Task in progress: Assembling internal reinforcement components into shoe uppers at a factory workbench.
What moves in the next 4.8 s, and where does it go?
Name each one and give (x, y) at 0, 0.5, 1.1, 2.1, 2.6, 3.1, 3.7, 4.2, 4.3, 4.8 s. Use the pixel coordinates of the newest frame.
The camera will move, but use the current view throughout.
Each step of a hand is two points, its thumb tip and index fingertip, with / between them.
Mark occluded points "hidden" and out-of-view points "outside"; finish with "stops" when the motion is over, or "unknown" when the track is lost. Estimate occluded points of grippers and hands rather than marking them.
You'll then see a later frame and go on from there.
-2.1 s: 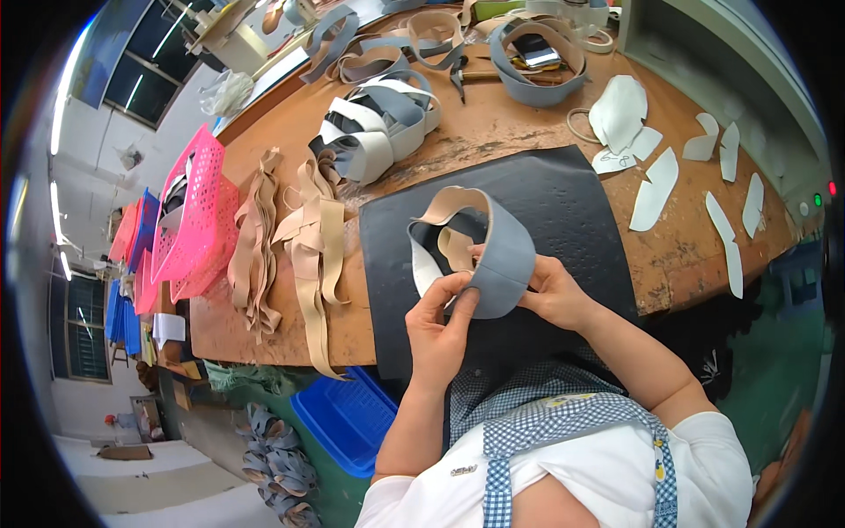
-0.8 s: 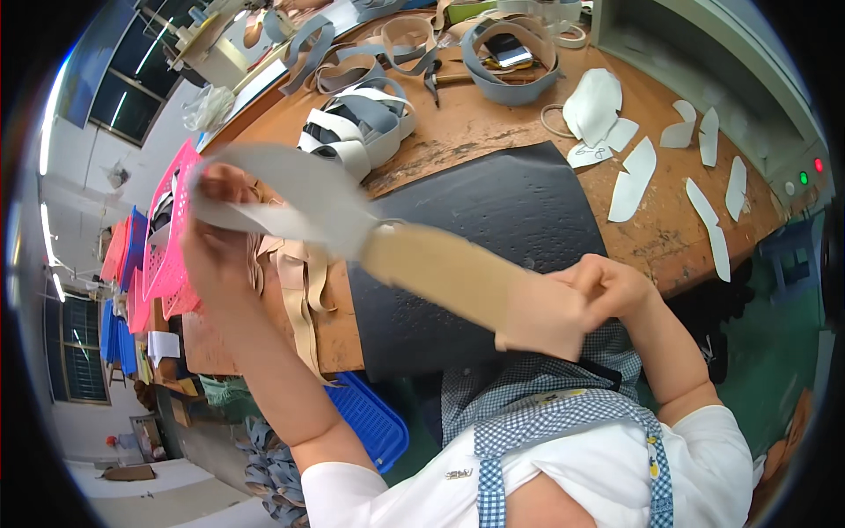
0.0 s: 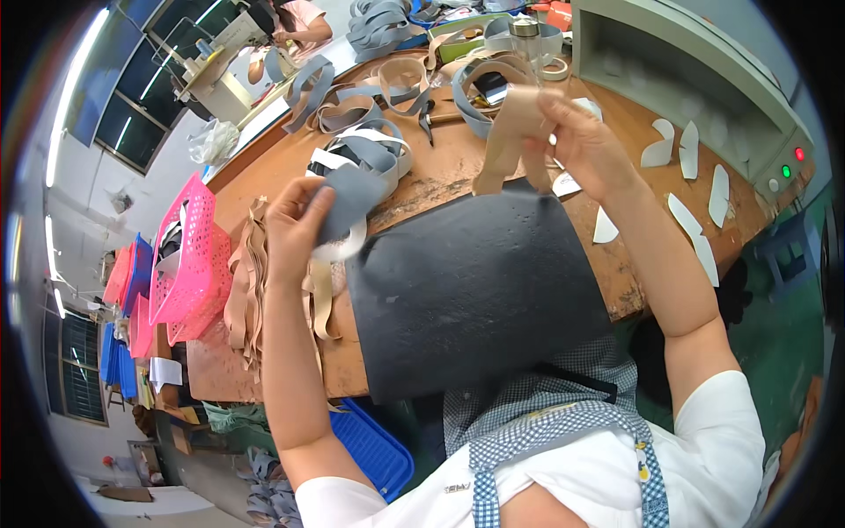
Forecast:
grey shoe upper loop: (349, 201) (407, 270) (407, 270) (407, 270) (409, 252) (464, 285) (473, 304) (473, 301) (474, 300) (477, 291)
beige lining strip: (518, 125) (519, 218) (519, 244) (535, 187) (505, 305) (438, 290) (454, 286) stops
left hand: (331, 194)/(333, 188) (478, 284)/(469, 269) (501, 282)/(485, 273) (403, 320)/(394, 316) (402, 274)/(394, 266) (437, 334)/(436, 323) (455, 326)/(448, 307) (454, 325)/(450, 307) (454, 325)/(449, 307) (452, 328)/(444, 321)
right hand: (553, 104)/(527, 107) (552, 199)/(526, 206) (556, 230)/(518, 237) (587, 178)/(565, 191) (510, 315)/(499, 319) (466, 296)/(451, 293) (485, 313)/(467, 302) (484, 315)/(465, 304) (483, 313)/(465, 303) (485, 304)/(484, 276)

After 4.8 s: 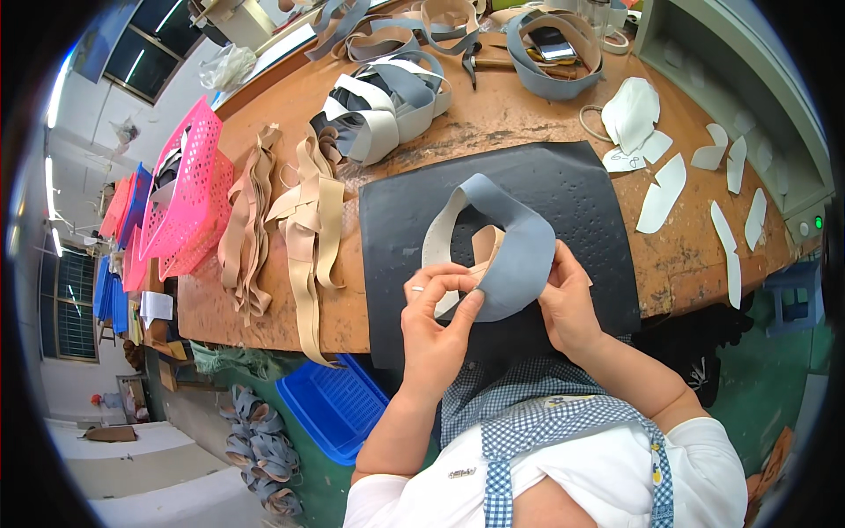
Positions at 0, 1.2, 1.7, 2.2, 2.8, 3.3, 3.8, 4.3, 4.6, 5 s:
grey shoe upper loop: (520, 261) (527, 262) (532, 250) (522, 271) (527, 270) (532, 273) (520, 262) (415, 200) (496, 236) (481, 279)
beige lining strip: (486, 247) (507, 242) (512, 231) (524, 202) (513, 260) (529, 222) (513, 197) (474, 170) (531, 192) (523, 218)
left hand: (479, 297)/(471, 287) (499, 298)/(496, 287) (500, 293)/(496, 279) (497, 302)/(495, 291) (493, 314)/(492, 301) (509, 296)/(508, 291) (502, 296)/(498, 287) (468, 280)/(473, 266) (470, 268)/(461, 258) (505, 288)/(511, 265)
right hand: (519, 276)/(521, 243) (522, 263)/(514, 240) (507, 278)/(501, 257) (550, 221)/(530, 222) (533, 238)/(521, 233) (538, 242)/(530, 226) (516, 220)/(517, 199) (502, 265)/(483, 208) (511, 269)/(515, 231) (548, 304)/(548, 290)

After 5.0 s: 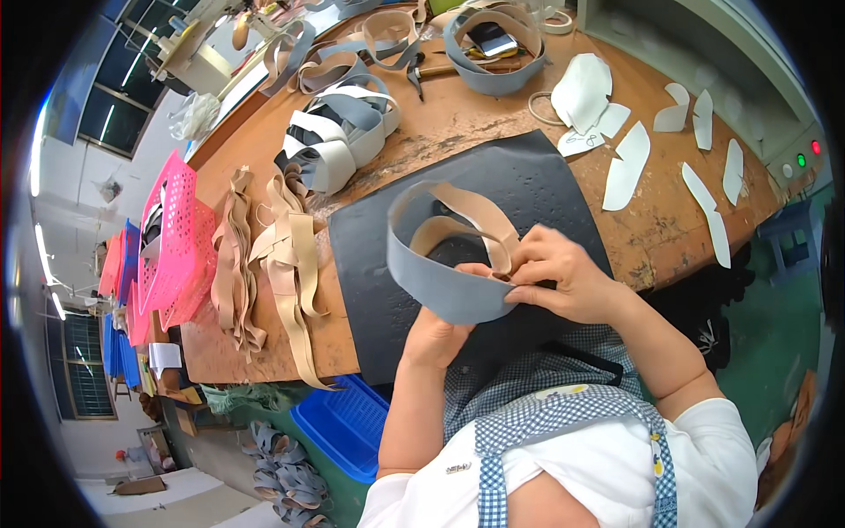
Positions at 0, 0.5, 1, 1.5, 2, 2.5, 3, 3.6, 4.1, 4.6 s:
grey shoe upper loop: (446, 288) (429, 301) (420, 287) (411, 297) (415, 299) (420, 298) (422, 298) (424, 296) (427, 293) (428, 289)
beige lining strip: (478, 222) (471, 246) (443, 243) (454, 255) (473, 254) (477, 257) (475, 253) (472, 254) (473, 254) (468, 258)
left hand: (470, 293)/(476, 268) (454, 315)/(443, 290) (407, 310)/(428, 291) (449, 321)/(439, 303) (460, 312)/(454, 300) (454, 310)/(450, 302) (455, 308)/(451, 299) (446, 309)/(445, 301) (436, 307)/(435, 301) (437, 309)/(439, 304)
right hand: (516, 301)/(514, 287) (477, 336)/(488, 312) (475, 331)/(481, 312) (477, 338)/(484, 320) (482, 315)/(490, 312) (478, 320)/(489, 309) (473, 311)/(476, 307) stops

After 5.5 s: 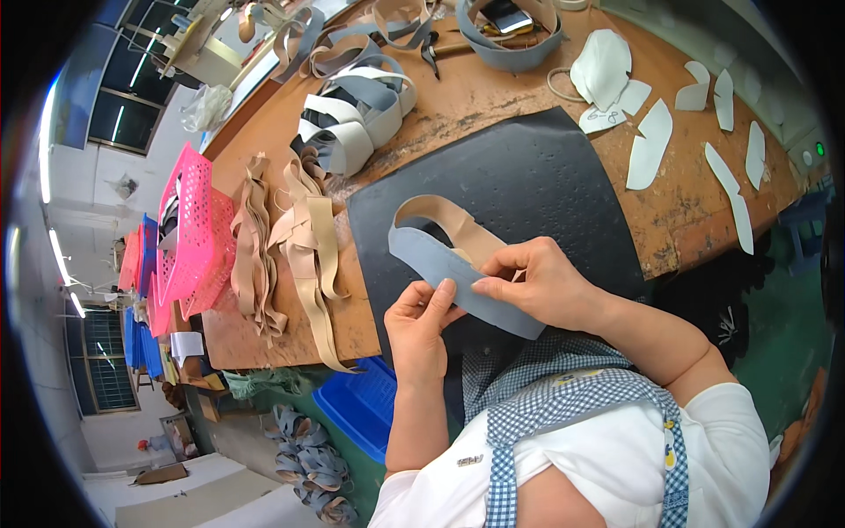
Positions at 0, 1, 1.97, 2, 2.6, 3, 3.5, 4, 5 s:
grey shoe upper loop: (449, 268) (456, 270) (464, 275) (464, 274) (449, 253) (459, 277) (458, 278) (469, 289) (490, 294)
beige lining strip: (465, 232) (455, 224) (482, 290) (481, 288) (455, 315) (480, 300) (512, 294) (516, 303) (514, 283)
left hand: (447, 284)/(449, 284) (448, 272)/(435, 269) (530, 287)/(527, 262) (528, 285)/(525, 261) (509, 273)/(498, 254) (457, 307)/(446, 288) (499, 312)/(491, 282) (483, 289)/(476, 285) (492, 316)/(494, 298)
right hand: (482, 288)/(482, 285) (473, 273)/(478, 273) (553, 262)/(545, 256) (553, 262)/(545, 255) (534, 297)/(522, 282) (516, 285)/(505, 261) (515, 280)/(504, 257) (514, 279)/(506, 267) (539, 263)/(526, 254)

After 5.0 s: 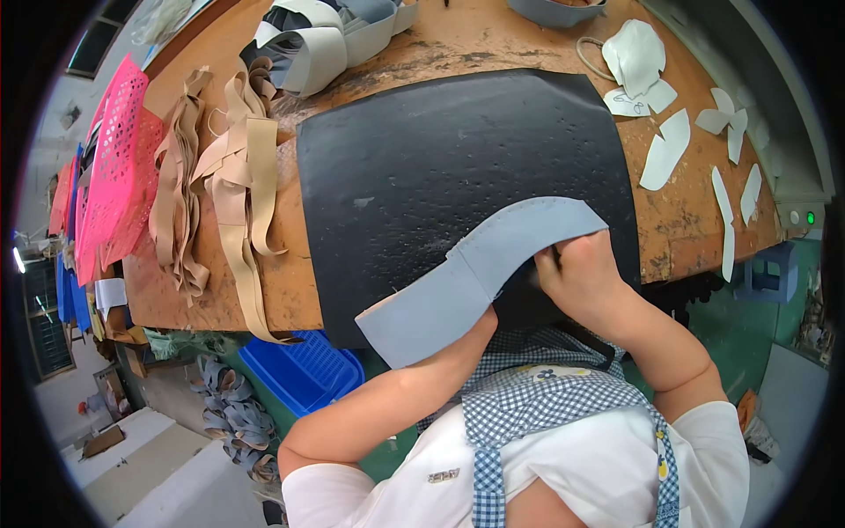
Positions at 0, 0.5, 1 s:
grey shoe upper loop: (469, 271) (448, 244) (447, 236)
beige lining strip: (502, 263) (503, 251) (501, 245)
left hand: (466, 297)/(469, 273) (446, 297)/(466, 245) (449, 293)/(478, 241)
right hand: (535, 244)/(524, 231) (541, 229)/(537, 215) (534, 222)/(539, 218)

